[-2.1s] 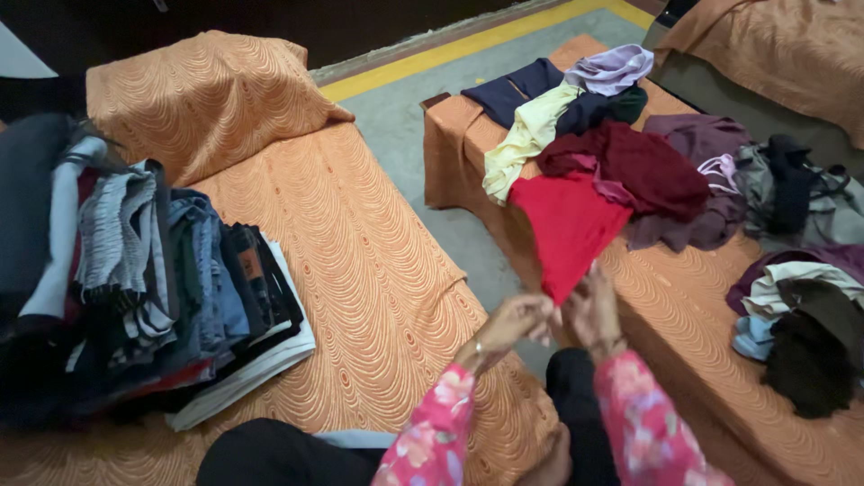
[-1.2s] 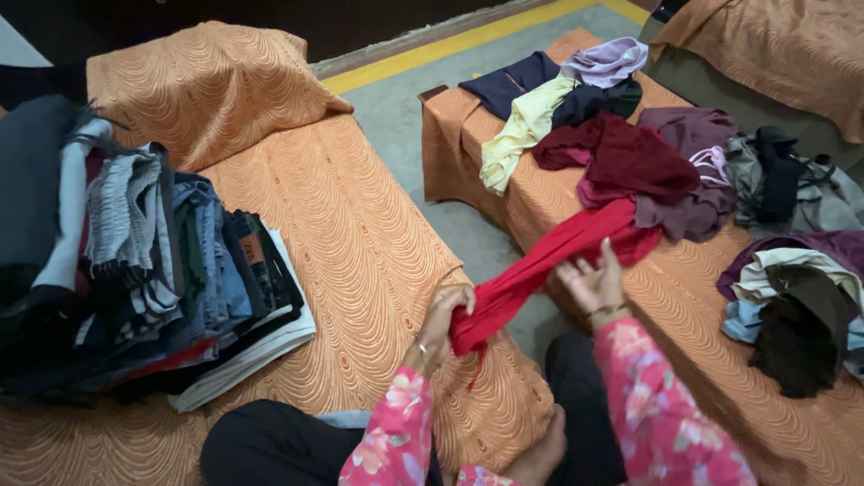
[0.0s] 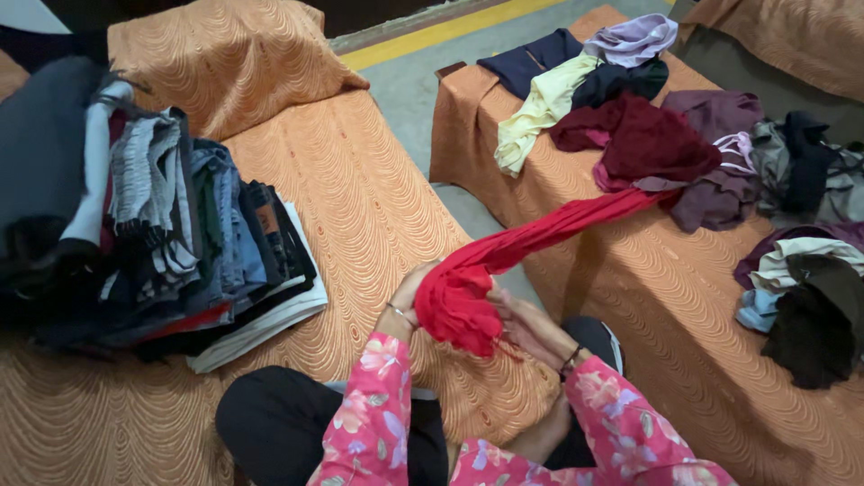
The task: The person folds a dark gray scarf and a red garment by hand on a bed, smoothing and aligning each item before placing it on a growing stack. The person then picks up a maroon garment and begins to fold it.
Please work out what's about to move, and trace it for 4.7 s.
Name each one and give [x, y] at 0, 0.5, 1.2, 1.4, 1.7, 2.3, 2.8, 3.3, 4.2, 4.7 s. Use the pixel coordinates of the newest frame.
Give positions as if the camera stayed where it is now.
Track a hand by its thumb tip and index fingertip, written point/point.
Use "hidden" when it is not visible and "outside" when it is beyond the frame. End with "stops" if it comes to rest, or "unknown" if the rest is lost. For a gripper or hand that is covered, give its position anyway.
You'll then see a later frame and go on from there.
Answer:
red scarf: [473, 277] [457, 278] [454, 274] [450, 275] [451, 280] [449, 274] [426, 281] [394, 286] [440, 309] [430, 286]
left hand: [446, 258]/[465, 262] [430, 268]/[434, 267] [404, 244]/[413, 249] [398, 240]/[408, 245] [414, 276]/[409, 261] [382, 237]/[389, 237] [371, 247]/[381, 247] [292, 256]/[309, 252] [464, 294]/[460, 283] [336, 298]/[347, 290]
right hand: [507, 295]/[481, 297] [523, 280]/[507, 280] [556, 274]/[540, 271] [542, 295]/[529, 294] [533, 310]/[525, 316] [497, 386]/[495, 389] [480, 384]/[474, 381] [561, 222]/[534, 225] [435, 343]/[432, 332] [558, 221]/[538, 219]

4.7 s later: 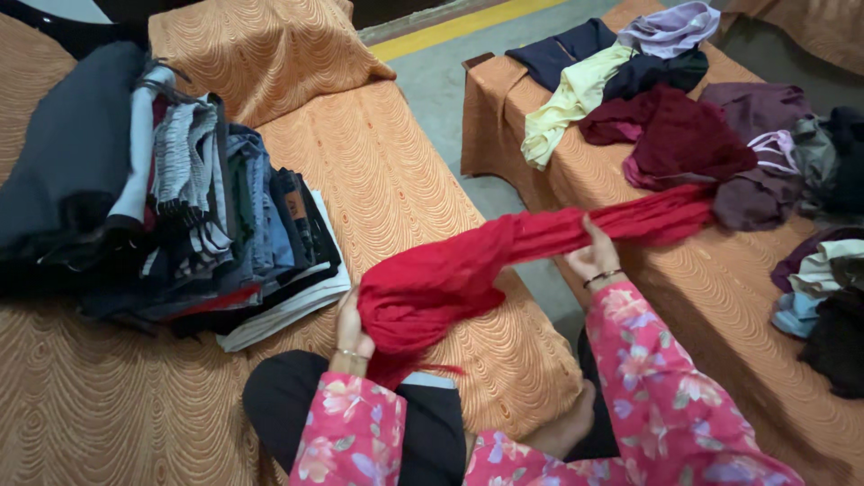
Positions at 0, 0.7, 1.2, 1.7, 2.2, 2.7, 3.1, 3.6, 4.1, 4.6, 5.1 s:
red scarf: [452, 274] [459, 276] [435, 288] [429, 302] [433, 309] [426, 297] [411, 318] [440, 323] [446, 333] [457, 322] [454, 294]
left hand: [359, 283]/[370, 275] [378, 298]/[363, 281] [375, 298]/[382, 281] [377, 311]/[383, 299] [398, 315]/[386, 304] [479, 280]/[477, 265] [472, 260]/[470, 252] [461, 266]/[463, 257] [476, 275]/[472, 265] [432, 259]/[426, 260] [336, 227]/[337, 230]
right hand: [585, 213]/[565, 211] [498, 243]/[475, 237] [453, 256]/[421, 259] [420, 361]/[430, 347] [495, 301]/[469, 291] [518, 258]/[500, 240] [500, 266]/[511, 254] [480, 278]/[474, 259] [497, 262]/[490, 254] [529, 248]/[525, 236] [600, 218]/[588, 197]

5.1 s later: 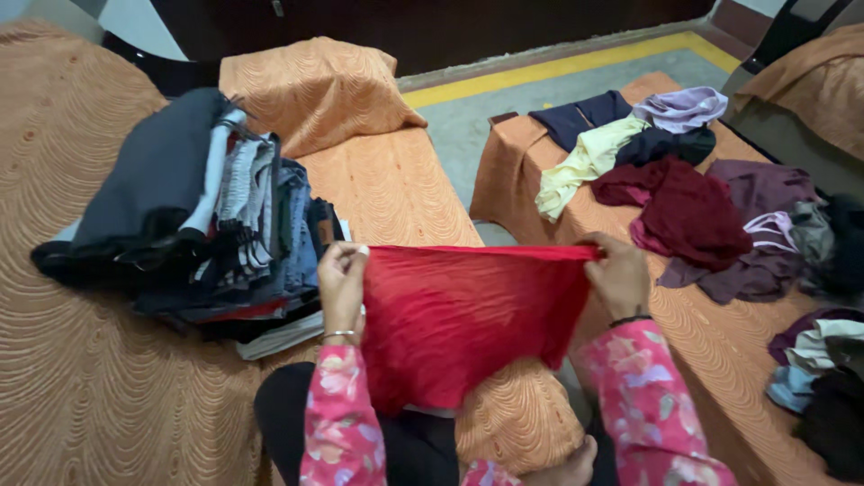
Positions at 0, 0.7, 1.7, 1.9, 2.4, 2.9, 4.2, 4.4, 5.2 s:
red scarf: [459, 317] [494, 334] [482, 306] [477, 305] [473, 304] [479, 311] [473, 317] [471, 316] [495, 311]
left hand: [364, 249]/[364, 252] [500, 260]/[501, 256] [401, 224]/[408, 230] [400, 227]/[406, 229] [393, 230]/[400, 236] [424, 255]/[422, 268] [459, 257]/[460, 261] [450, 255]/[454, 258] [414, 262]/[416, 262]
right hand: [592, 263]/[583, 244] [551, 229]/[538, 232] [567, 243]/[559, 243] [578, 237]/[569, 231] [585, 224]/[582, 227] [677, 181]/[670, 189] [496, 248]/[496, 252] [507, 239]/[509, 242] [594, 214]/[595, 212]

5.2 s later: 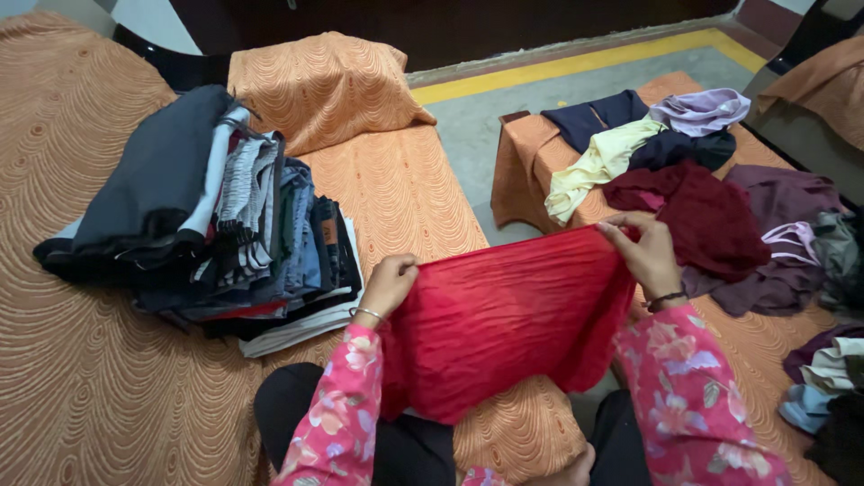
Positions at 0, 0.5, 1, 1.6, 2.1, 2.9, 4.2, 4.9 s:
red scarf: [497, 324] [479, 345] [476, 334] [501, 305] [512, 294] [490, 298] [483, 324] [478, 309]
left hand: [415, 270]/[418, 270] [434, 271]/[437, 263] [459, 263]/[463, 264] [407, 281]/[412, 268] [350, 241]/[357, 229] [394, 229]/[409, 200] [494, 250]/[491, 251] [349, 217]/[347, 223]
right hand: [604, 227]/[605, 224] [572, 238]/[576, 230] [502, 249]/[505, 245] [588, 201]/[584, 197] [709, 188]/[706, 185] [604, 183]/[594, 185] [514, 245]/[507, 243] [592, 262]/[581, 247]

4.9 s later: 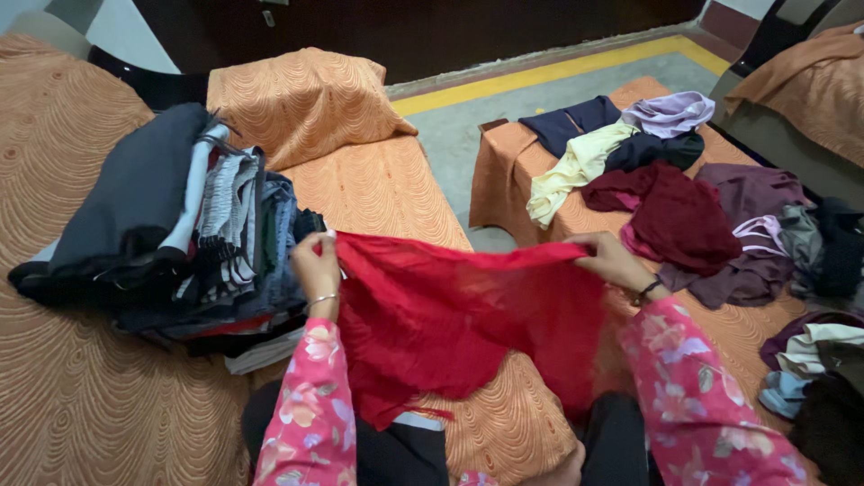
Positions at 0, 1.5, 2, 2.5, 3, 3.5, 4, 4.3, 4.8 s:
red scarf: [462, 313] [450, 308] [460, 336] [457, 329] [478, 324] [467, 333] [474, 331] stops
left hand: [329, 228]/[327, 234] [349, 247]/[346, 252] [426, 254]/[420, 253] [467, 261]/[462, 256] [386, 241]/[391, 252] [454, 255]/[452, 254] [459, 274]/[459, 266] [475, 285]/[473, 278] [453, 267]/[462, 275]
right hand: [570, 261]/[559, 247] [571, 211]/[568, 214] [518, 233]/[512, 238] [482, 253]/[482, 247] [589, 210]/[601, 209] [459, 273]/[461, 267] [497, 261]/[497, 253] [496, 259]/[499, 252] [497, 244]/[500, 238]

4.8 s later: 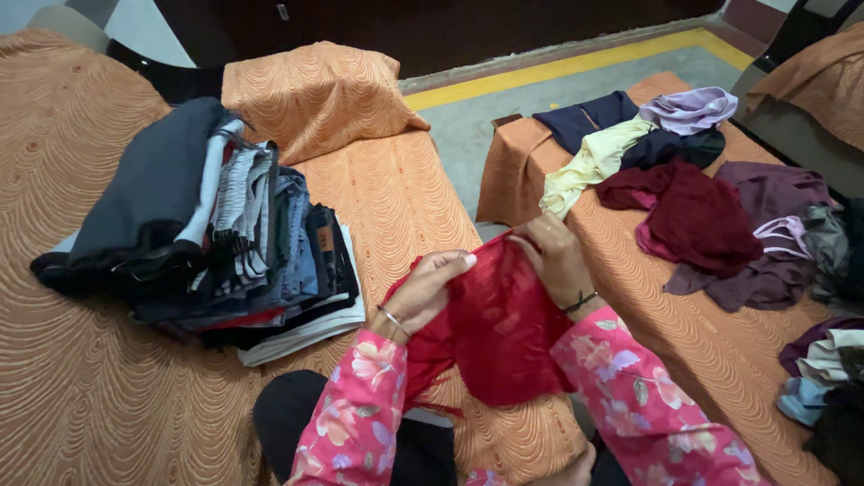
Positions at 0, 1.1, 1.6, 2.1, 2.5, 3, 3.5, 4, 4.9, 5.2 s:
red scarf: [489, 324] [506, 299] [463, 349] [471, 341] [478, 333] [484, 306] [514, 280] [459, 372] [474, 306] [497, 298]
left hand: [470, 260]/[478, 269] [356, 250]/[367, 259] [454, 243]/[452, 257] [422, 257]/[428, 251] [437, 244]/[436, 237] [390, 204]/[393, 192] [309, 190]/[310, 174] [403, 210]/[400, 203] [328, 203]/[332, 193] [329, 194]/[329, 188]
right hand: [515, 239]/[518, 233] [672, 186]/[679, 186] [460, 259]/[462, 265] [482, 239]/[484, 243] [511, 222]/[509, 225] [550, 184]/[548, 191] [742, 140]/[749, 137] [469, 232]/[466, 226] [581, 159]/[592, 161] [685, 141]/[695, 135]

